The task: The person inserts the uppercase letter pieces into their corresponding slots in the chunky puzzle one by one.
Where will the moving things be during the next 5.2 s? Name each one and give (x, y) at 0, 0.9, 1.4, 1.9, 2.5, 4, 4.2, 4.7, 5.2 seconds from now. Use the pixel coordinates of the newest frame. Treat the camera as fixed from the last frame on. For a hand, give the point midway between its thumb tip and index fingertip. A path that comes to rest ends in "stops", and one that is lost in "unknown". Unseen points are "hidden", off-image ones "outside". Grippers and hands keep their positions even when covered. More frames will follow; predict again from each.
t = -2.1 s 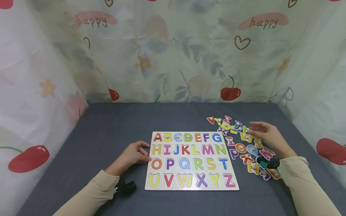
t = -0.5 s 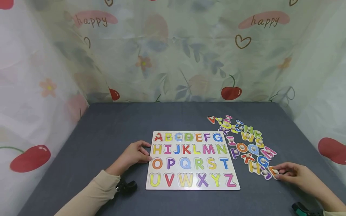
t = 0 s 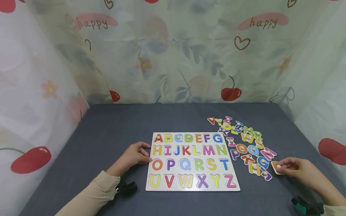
orange letter E piece: (276, 167) (208, 133) (198, 136) stops
right hand: (272, 164) (207, 133) (197, 135) (197, 137) (197, 137) (244, 118) (247, 124) (256, 146) (262, 168)

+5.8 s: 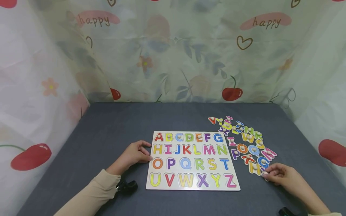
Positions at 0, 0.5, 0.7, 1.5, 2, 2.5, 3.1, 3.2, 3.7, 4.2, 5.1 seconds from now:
purple letter F piece: (265, 175) (265, 175) (265, 175) (244, 144) (219, 134) (209, 135) (207, 137) stops
right hand: (260, 170) (260, 171) (259, 170) (241, 142) (217, 133) (209, 134) (207, 136) (207, 136) (206, 136) (206, 136) (231, 125)

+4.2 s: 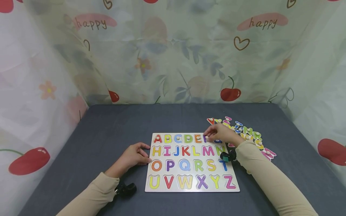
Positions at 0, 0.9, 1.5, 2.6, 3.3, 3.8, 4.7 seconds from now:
blue letter G piece: (262, 163) (262, 163) (262, 163) (262, 162) (261, 162) (262, 162) (232, 136)
right hand: (205, 137) (230, 126) (247, 137) (259, 160) (258, 160) (258, 159) (229, 135)

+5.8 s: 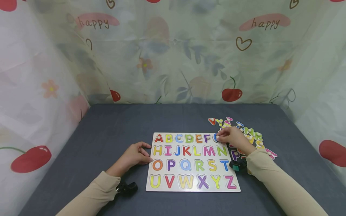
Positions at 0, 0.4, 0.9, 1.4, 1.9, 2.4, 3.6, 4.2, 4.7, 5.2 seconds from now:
yellow letter H piece: (254, 170) (254, 170) (254, 170) (254, 170) (254, 170) (254, 170) (254, 170) (253, 170) (253, 170) (248, 156)
right hand: (215, 136) (215, 136) (215, 137) (215, 137) (217, 135) (235, 124) (250, 162) (248, 167) (248, 167) (243, 152)

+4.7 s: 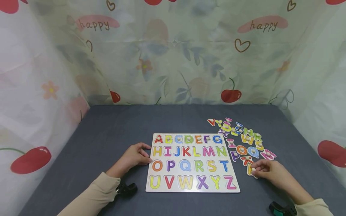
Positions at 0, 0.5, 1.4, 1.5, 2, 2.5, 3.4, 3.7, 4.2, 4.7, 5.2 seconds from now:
yellow letter H piece: (252, 170) (247, 156) (195, 135) (188, 137) (164, 143) (157, 150) stops
right hand: (248, 168) (243, 153) (194, 135) (188, 136) (164, 142) (157, 147) (157, 150) (157, 150) (167, 139) (199, 132) (228, 130)

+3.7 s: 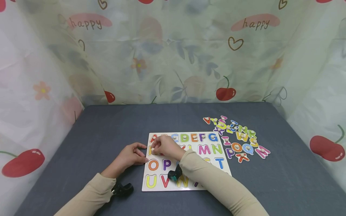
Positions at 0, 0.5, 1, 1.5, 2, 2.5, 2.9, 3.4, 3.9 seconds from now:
pink letter I piece: (226, 140) (226, 140) (226, 140) (226, 140) (226, 140) (226, 140) (226, 140) (214, 129) (185, 133)
right hand: (153, 149) (162, 138) (195, 130) (223, 128) (223, 135) (223, 138) (222, 137) (211, 129) (184, 133)

